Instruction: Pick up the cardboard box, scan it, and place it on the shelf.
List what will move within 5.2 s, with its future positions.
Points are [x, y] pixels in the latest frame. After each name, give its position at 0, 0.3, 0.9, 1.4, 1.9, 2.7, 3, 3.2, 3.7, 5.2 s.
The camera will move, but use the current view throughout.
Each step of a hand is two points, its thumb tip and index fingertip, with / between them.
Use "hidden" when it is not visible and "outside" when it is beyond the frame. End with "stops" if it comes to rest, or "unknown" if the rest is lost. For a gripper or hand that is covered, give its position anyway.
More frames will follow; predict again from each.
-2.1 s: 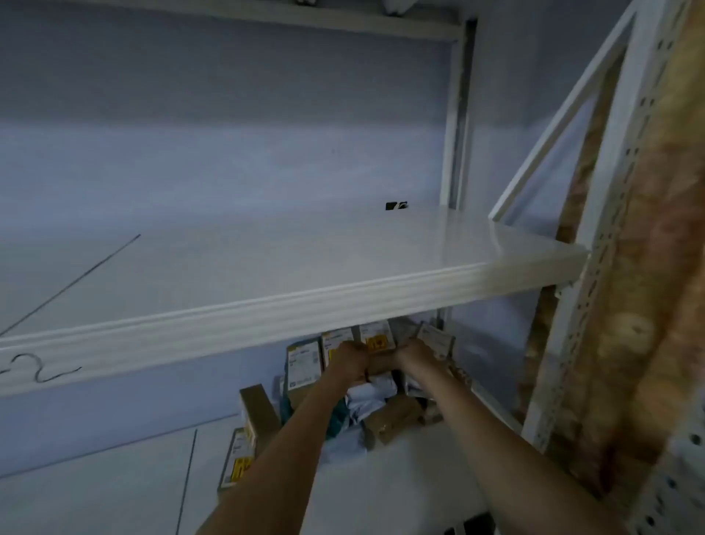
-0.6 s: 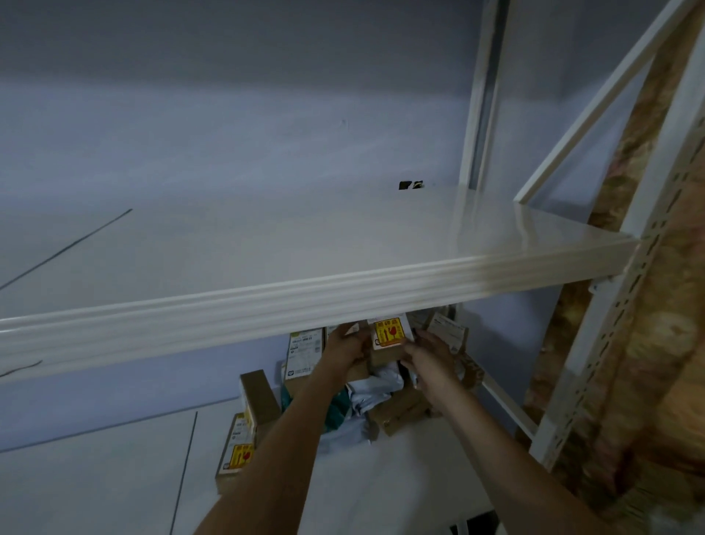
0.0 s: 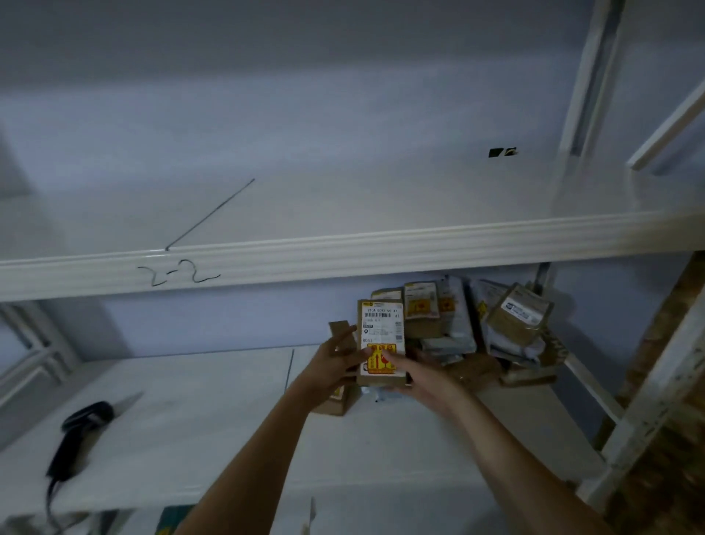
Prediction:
small cardboard box with white label and yellow sticker: [381, 342] [297, 362] [121, 411] [120, 388] [124, 390] [82, 406] [68, 400] [61, 405] [65, 407] [91, 409]
black corded barcode scanner: [77, 434] [77, 434] [77, 434] [77, 434] [72, 437] [17, 411] outside outside outside [73, 441]
left hand: [373, 353]/[365, 330] [291, 375]/[284, 349] [111, 424]/[119, 401] [72, 411]/[77, 412] [76, 436]/[65, 443] [25, 411]/[29, 413] [11, 404]/[9, 414] [11, 407]/[8, 416] [10, 405]/[9, 414] [63, 437]/[66, 437]
right hand: [381, 354]/[380, 342] [295, 377]/[305, 359] [120, 423]/[151, 406] [118, 403]/[128, 396] [120, 401]/[134, 398] [84, 420]/[114, 402] [70, 415]/[101, 393] [64, 419]/[94, 397] [69, 422]/[97, 400] [100, 402]/[133, 399]

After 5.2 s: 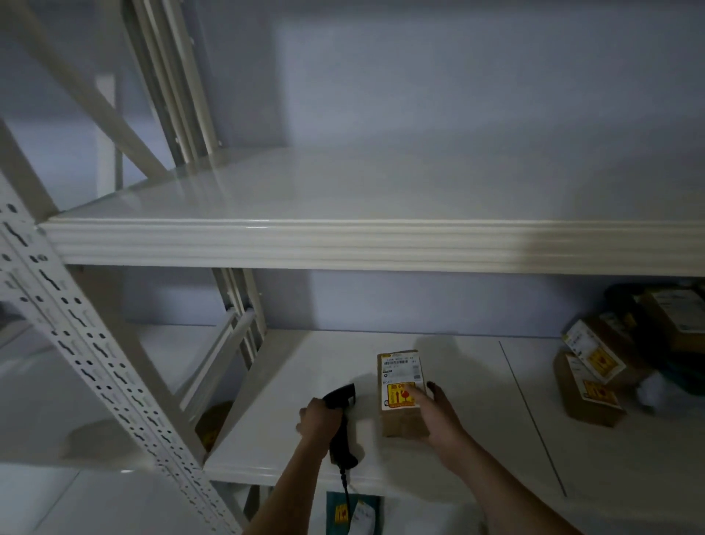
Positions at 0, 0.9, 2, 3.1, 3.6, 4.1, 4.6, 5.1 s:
small cardboard box with white label and yellow sticker: [402, 392] [353, 341] [212, 176] [231, 137] [234, 134] [234, 140] [221, 139] [221, 139]
left hand: [337, 412]/[329, 412] [355, 359]/[350, 328] [111, 189]/[102, 139] unknown
right hand: [403, 384]/[414, 382] [353, 357]/[357, 327] [139, 185]/[146, 142] [212, 157]/[222, 137] [215, 149]/[217, 117] [216, 154]/[213, 98] [343, 153]/[359, 108] outside

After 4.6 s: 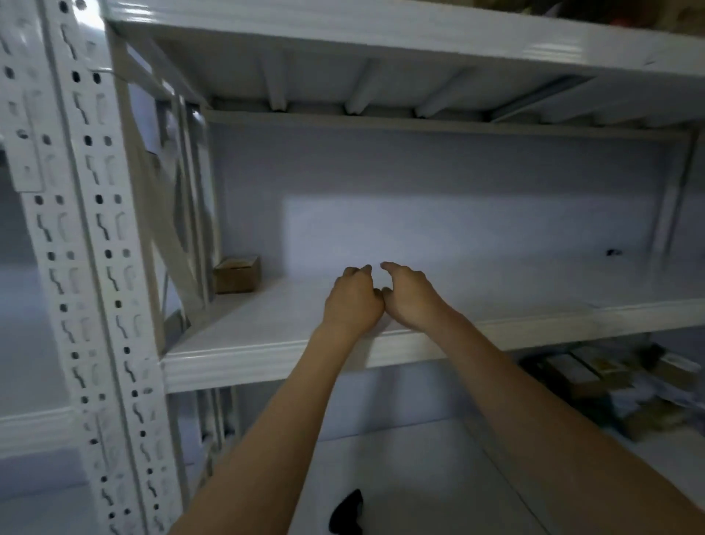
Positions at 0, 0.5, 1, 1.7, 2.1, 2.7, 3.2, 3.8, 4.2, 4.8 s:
small cardboard box with white label and yellow sticker: [604, 365] [604, 365] [604, 365] [604, 365] [611, 367] [635, 372] [613, 386] [494, 438] [430, 460] [392, 467]
black corded barcode scanner: [347, 517] [347, 517] [347, 517] [347, 517] [347, 517] [347, 517] [347, 517] [347, 517] [347, 517] [360, 531]
left hand: [370, 290]/[366, 268] [633, 397]/[635, 409] [668, 418]/[682, 434] [622, 386]/[628, 390] [632, 375]/[628, 374] [629, 372]/[633, 374] [630, 387]/[613, 385] [505, 447]/[493, 441] [393, 493]/[388, 495] [369, 525]/[359, 533]
right hand: [387, 290]/[386, 262] [660, 402]/[639, 389] outside [648, 381]/[639, 384] [623, 368]/[614, 371] [643, 361]/[644, 360] [626, 387]/[610, 383] [506, 441]/[495, 433] [432, 462]/[435, 456] [395, 471]/[396, 465]

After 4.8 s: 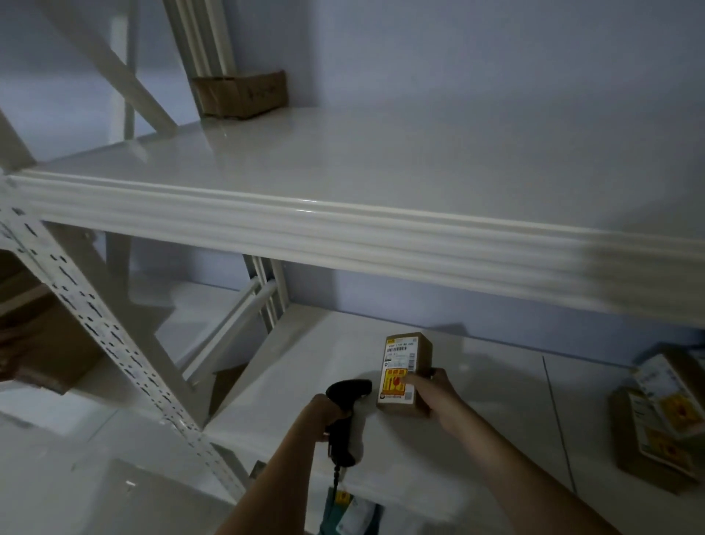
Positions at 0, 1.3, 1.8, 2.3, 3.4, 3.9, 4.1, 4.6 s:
small cardboard box with white label and yellow sticker: [404, 373] [384, 403] [384, 401] [391, 410] [389, 394] [339, 374] [285, 385] outside
black corded barcode scanner: [343, 413] [308, 389] [308, 387] [303, 403] [311, 416] stops
left hand: [349, 414]/[340, 414] [328, 390]/[323, 399] [328, 390]/[323, 397] [311, 415]/[311, 415] [345, 374]/[351, 364] [319, 392]/[318, 345] [250, 379]/[272, 344] outside
right hand: [398, 379]/[410, 373] [365, 423]/[394, 398] [364, 424]/[394, 395] [378, 419]/[406, 416] [404, 386]/[414, 376] [333, 382]/[354, 350] [267, 382]/[298, 347] outside

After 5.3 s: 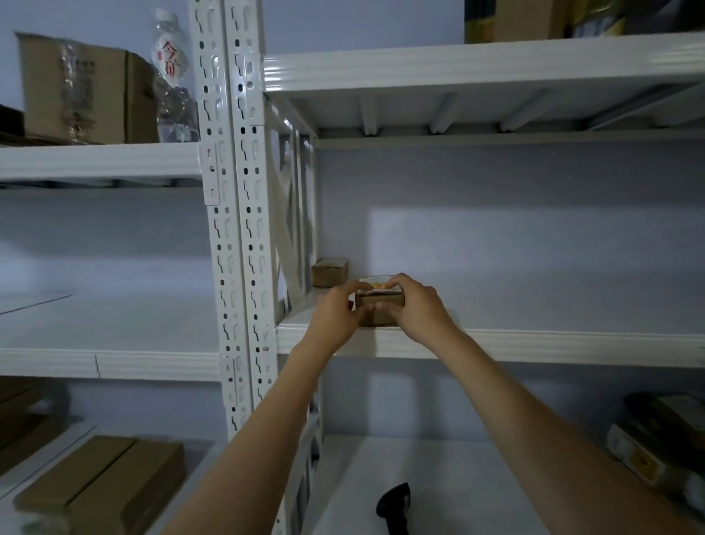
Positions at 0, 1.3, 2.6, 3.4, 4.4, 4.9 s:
small cardboard box with white label and yellow sticker: [379, 301] [358, 274] stops
small cardboard box with white label: [680, 417] [680, 417] [680, 417] [680, 417] [680, 417] [697, 428]
left hand: [374, 305]/[372, 288] [336, 286]/[345, 261] [348, 280]/[345, 256] [581, 339]/[592, 338] outside [704, 419]/outside
right hand: [377, 303]/[385, 289] [365, 277]/[372, 267] [363, 268]/[369, 249] [637, 357]/[629, 347] outside outside

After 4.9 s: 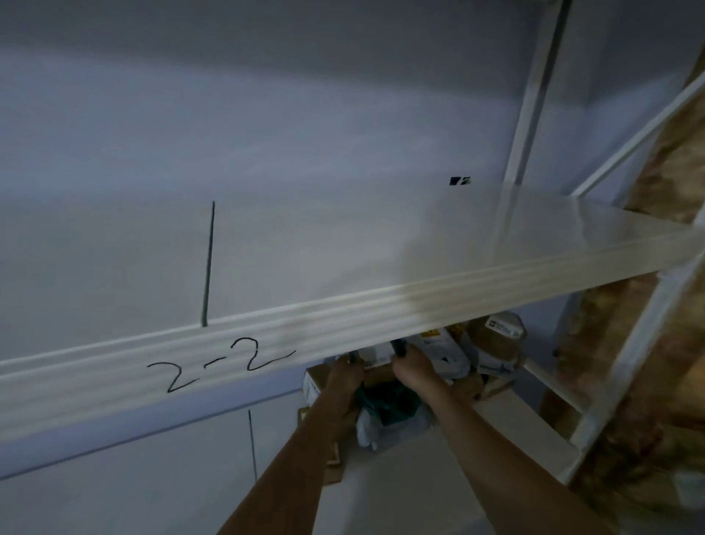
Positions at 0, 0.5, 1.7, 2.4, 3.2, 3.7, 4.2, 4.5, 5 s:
small cardboard box with white label: [377, 362] [381, 364] outside outside outside outside outside outside outside
left hand: [368, 362]/[371, 367] [377, 356]/[369, 363] outside outside outside outside outside outside outside
right hand: [396, 358]/[402, 359] [386, 355]/[404, 348] outside outside outside outside outside outside outside

